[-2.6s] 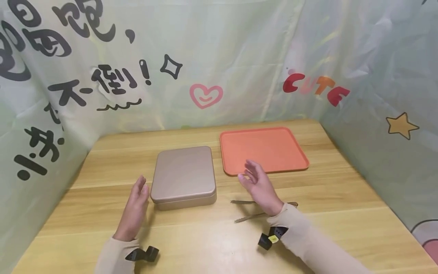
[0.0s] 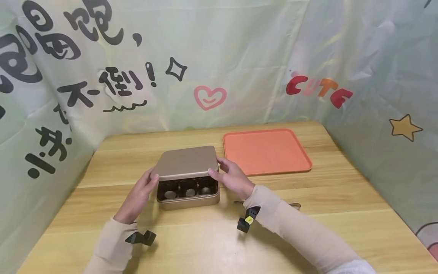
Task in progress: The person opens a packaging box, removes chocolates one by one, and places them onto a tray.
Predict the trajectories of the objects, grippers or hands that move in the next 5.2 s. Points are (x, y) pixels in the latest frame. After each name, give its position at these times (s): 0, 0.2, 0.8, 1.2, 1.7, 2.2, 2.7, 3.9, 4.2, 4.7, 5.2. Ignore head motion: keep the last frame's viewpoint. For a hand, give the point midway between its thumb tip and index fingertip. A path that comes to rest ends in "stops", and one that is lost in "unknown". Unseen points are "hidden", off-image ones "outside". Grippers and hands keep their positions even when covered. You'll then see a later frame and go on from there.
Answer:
bronze square tin lid: (187, 162) (185, 159) (183, 146) (184, 138) (186, 132) (187, 127) (188, 127) (190, 141) stops
left hand: (160, 171) (160, 167) (157, 151) (160, 140) (162, 132) (165, 130) (165, 131) (168, 140) (169, 143) (168, 145) (165, 151)
right hand: (215, 164) (214, 159) (213, 143) (215, 135) (215, 127) (216, 126) (217, 125) (213, 134) (213, 135) (214, 141) (220, 137)

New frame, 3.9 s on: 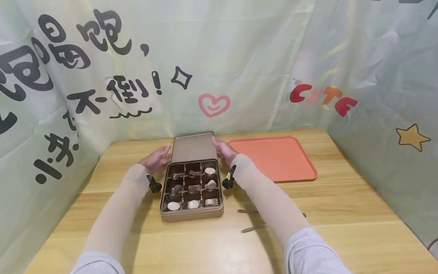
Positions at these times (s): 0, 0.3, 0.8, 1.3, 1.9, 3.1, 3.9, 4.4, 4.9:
metal tongs: (259, 220) (259, 220) (259, 220) (259, 220) (259, 220) (259, 220) (269, 219) (270, 201) (256, 178)
left hand: (172, 146) (173, 149) (172, 151) (169, 157) (166, 170) (170, 198) stops
right hand: (217, 141) (217, 142) (218, 148) (224, 144) (237, 153) (267, 192) (282, 222) (279, 204) (265, 184)

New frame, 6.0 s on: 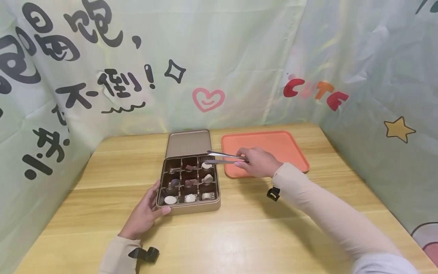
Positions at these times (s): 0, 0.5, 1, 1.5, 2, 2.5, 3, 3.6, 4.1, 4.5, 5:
metal tongs: (231, 158) (212, 159) (204, 157) (196, 157) (189, 158) (185, 159) (181, 163) (176, 165) (178, 163) (178, 159) (178, 155)
right hand: (239, 163) (222, 160) (212, 159) (206, 159) (199, 160) (193, 159) (192, 156) (186, 158) (189, 156) (189, 153) (192, 148)

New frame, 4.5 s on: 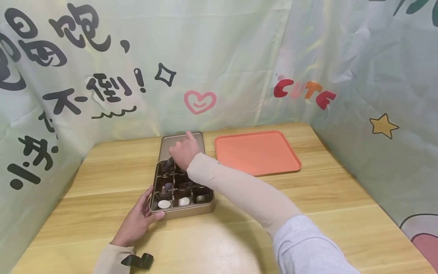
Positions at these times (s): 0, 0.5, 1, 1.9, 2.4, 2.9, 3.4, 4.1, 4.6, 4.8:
metal tongs: (170, 162) (170, 158) (176, 150) (194, 140) (203, 137) (213, 137) (221, 138) (230, 139) stops
dark oval chocolate: hidden (163, 164) (169, 157) (186, 149) (196, 146) (205, 145) (214, 145) (222, 146) stops
right hand: (182, 155) (185, 150) (190, 143) (208, 135) (217, 134) (224, 135) (233, 137) (241, 138) stops

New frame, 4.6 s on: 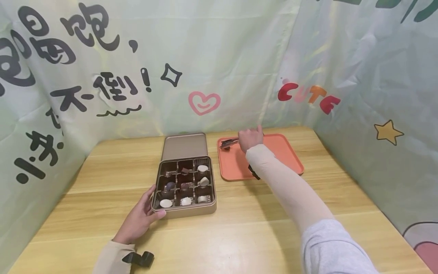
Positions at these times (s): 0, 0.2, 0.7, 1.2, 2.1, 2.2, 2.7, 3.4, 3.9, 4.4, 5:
metal tongs: (234, 142) (235, 141) (235, 141) (235, 140) (224, 141) (223, 141) (216, 143) (206, 150) (203, 156) (197, 159) (191, 164)
right hand: (246, 142) (245, 142) (245, 144) (244, 143) (234, 142) (233, 142) (227, 144) (217, 149) (212, 154) (207, 156) (201, 157)

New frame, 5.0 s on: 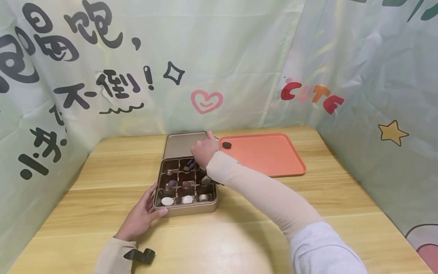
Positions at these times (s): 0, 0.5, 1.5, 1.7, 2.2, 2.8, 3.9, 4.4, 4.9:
metal tongs: (193, 162) (193, 163) (197, 155) (198, 152) (204, 147) (216, 143) (235, 139) (240, 139) (246, 139)
brown chocolate piece: (188, 168) (188, 168) (187, 162) (187, 159) (192, 154) (203, 150) (223, 145) (231, 144) (237, 144)
right hand: (203, 155) (204, 155) (209, 149) (209, 148) (215, 144) (227, 142) (245, 138) (252, 140) (257, 142)

